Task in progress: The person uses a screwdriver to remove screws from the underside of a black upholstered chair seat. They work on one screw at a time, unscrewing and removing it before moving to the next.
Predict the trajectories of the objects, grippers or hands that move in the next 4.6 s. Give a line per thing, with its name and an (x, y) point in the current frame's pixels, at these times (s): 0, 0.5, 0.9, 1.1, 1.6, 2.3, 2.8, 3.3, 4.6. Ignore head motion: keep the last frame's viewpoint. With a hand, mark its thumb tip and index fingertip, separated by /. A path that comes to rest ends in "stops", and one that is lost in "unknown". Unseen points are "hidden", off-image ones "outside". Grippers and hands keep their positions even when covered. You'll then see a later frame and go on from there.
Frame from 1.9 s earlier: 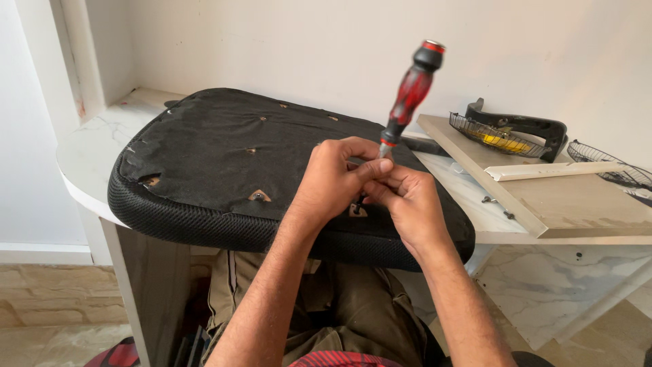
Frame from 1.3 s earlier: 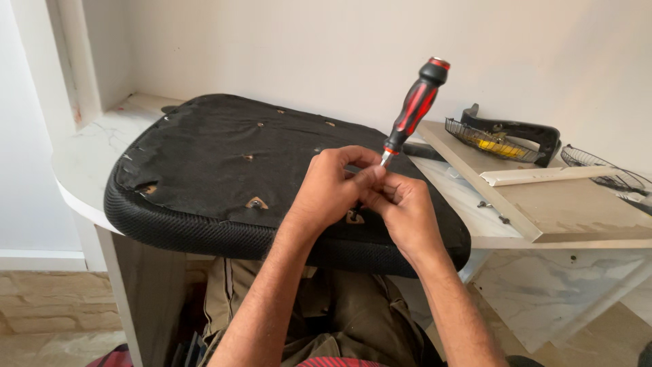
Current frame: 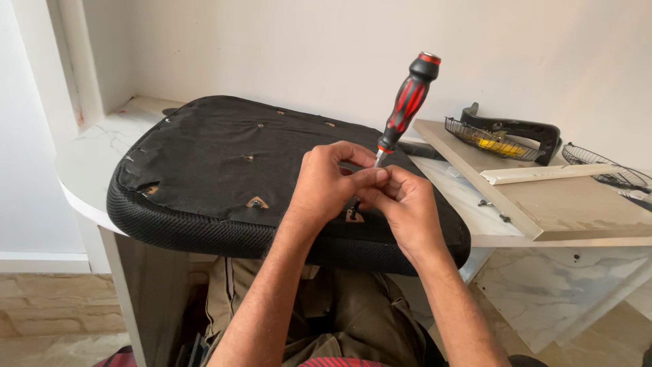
red and black screwdriver: (390, 137) (368, 130) (393, 134) (394, 135) (396, 138) (391, 137) stops

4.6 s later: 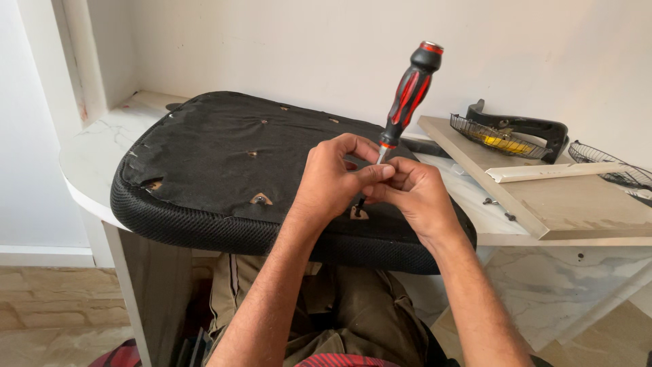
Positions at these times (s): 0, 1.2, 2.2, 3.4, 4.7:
red and black screwdriver: (392, 131) (402, 133) (389, 131) (398, 133) (409, 133)
left hand: (392, 168)/(377, 162) (388, 167)/(381, 159) (388, 164)/(379, 159) (383, 164)/(384, 156) (363, 216)/(347, 212)
right hand: (369, 184)/(370, 173) (368, 190)/(365, 179) (364, 191)/(360, 184) (371, 184)/(361, 173) (419, 122)/(416, 110)

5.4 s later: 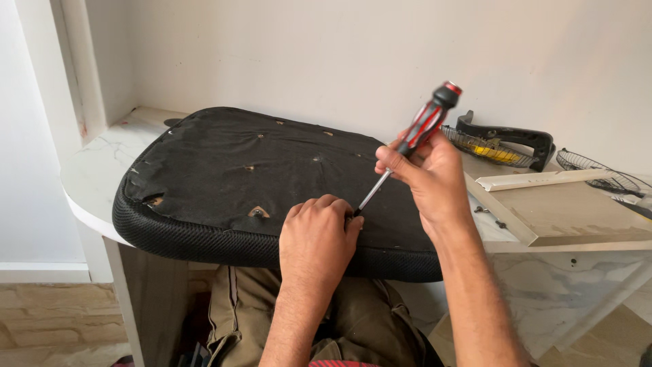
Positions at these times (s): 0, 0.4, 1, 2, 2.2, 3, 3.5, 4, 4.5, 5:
right hand: (382, 151)/(399, 134) (389, 151)/(399, 135) (392, 156)/(391, 133) (391, 152)/(394, 132) (389, 151)/(402, 139) (401, 148)/(408, 129) (392, 158)/(394, 140) (402, 147)/(415, 134) (401, 159)/(398, 137) (394, 156)/(412, 139)

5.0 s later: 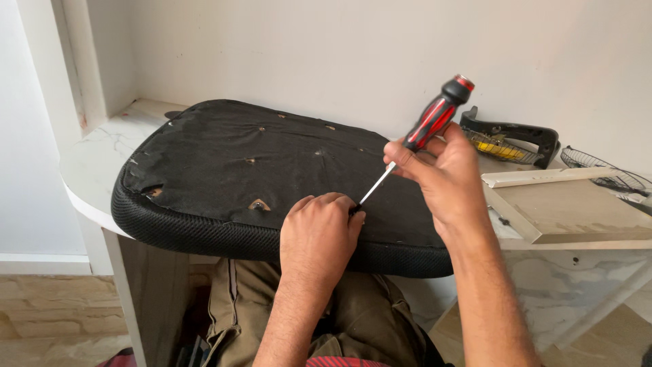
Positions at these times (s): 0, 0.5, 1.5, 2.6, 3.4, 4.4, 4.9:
right hand: (397, 149)/(416, 132) (404, 159)/(403, 128) (410, 157)/(413, 130) (408, 157)/(404, 136) (408, 149)/(423, 138) (407, 151)/(415, 134) (412, 159)/(413, 132)

